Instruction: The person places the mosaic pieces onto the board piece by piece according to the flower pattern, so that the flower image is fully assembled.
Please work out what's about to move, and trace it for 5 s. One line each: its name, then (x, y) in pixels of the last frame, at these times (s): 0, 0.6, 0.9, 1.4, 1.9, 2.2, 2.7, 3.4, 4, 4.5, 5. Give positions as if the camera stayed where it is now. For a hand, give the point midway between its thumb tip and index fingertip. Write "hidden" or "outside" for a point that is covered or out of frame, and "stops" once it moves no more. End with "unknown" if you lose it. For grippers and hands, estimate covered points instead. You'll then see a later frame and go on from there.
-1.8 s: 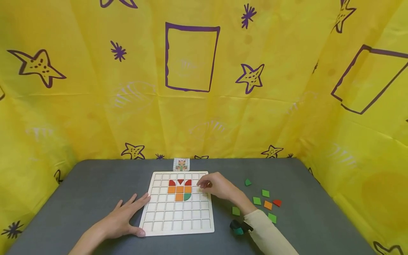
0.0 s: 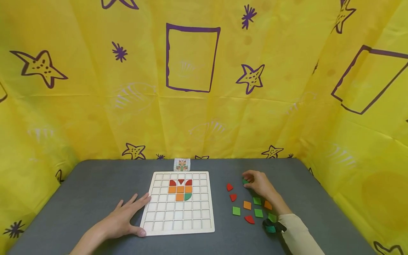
dark green quarter-circle tile: (246, 182) (248, 184) (250, 186) (249, 188) (232, 183) (224, 184) (209, 183) (188, 190) (174, 195) (172, 197) (171, 198)
right hand: (242, 182) (243, 186) (247, 186) (243, 183) (228, 177) (219, 178) (206, 178) (184, 186) (169, 191) (166, 194) (164, 195)

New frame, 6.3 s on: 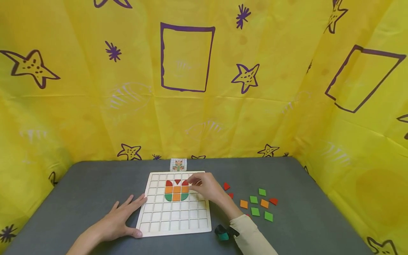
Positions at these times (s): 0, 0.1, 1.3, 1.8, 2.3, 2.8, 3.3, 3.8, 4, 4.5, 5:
light green square tile: (262, 192) (262, 192) (262, 192) (262, 191) (262, 190) (259, 190) (248, 187) (230, 186) (224, 187) (210, 190) (196, 193)
right hand: (185, 187) (193, 186) (252, 187) (258, 192) (258, 192) (257, 188) (246, 184) (228, 184) (221, 186) (207, 188) (192, 192)

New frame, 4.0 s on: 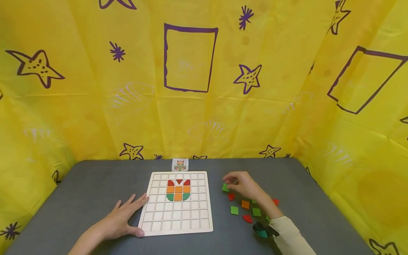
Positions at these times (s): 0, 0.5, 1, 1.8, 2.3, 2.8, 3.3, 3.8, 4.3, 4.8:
light green square tile: (226, 187) (212, 190) (197, 193) (179, 204) stops
right hand: (223, 186) (209, 188) (194, 192) (175, 202) (173, 204) (173, 205) (185, 198) (212, 194) (245, 189) (268, 196)

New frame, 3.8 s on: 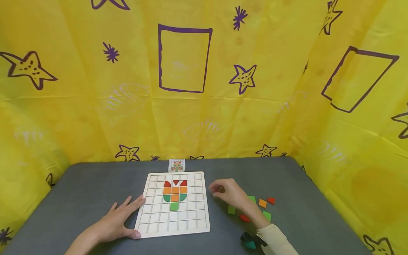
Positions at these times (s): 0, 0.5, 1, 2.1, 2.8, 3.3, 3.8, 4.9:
red quarter-circle tile: (271, 200) (271, 200) (271, 200) (271, 199) (254, 192) (239, 191) (225, 191) (190, 201)
right hand: (209, 194) (242, 188) (265, 195) (270, 197) (252, 189) (237, 189) (223, 191) (185, 200)

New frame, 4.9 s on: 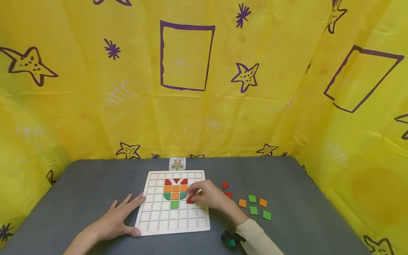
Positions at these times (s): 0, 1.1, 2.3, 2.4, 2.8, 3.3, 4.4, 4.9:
red quarter-circle tile: (190, 200) (183, 205) stops
right hand: (186, 199) (178, 204) (222, 186) (222, 187) (221, 187) (226, 188) (227, 185) (215, 181)

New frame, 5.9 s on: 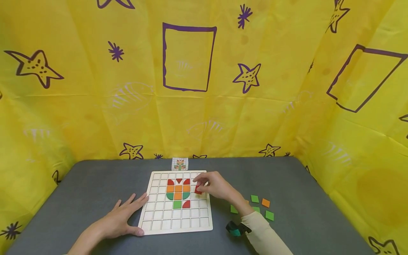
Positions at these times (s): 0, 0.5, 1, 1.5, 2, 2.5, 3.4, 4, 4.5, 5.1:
red quarter-circle tile: (198, 191) (189, 198) (180, 202) (170, 204) stops
right hand: (193, 188) (182, 195) (173, 201) (163, 202) (160, 203) (160, 203) (160, 206) (169, 200) (197, 190) (229, 189)

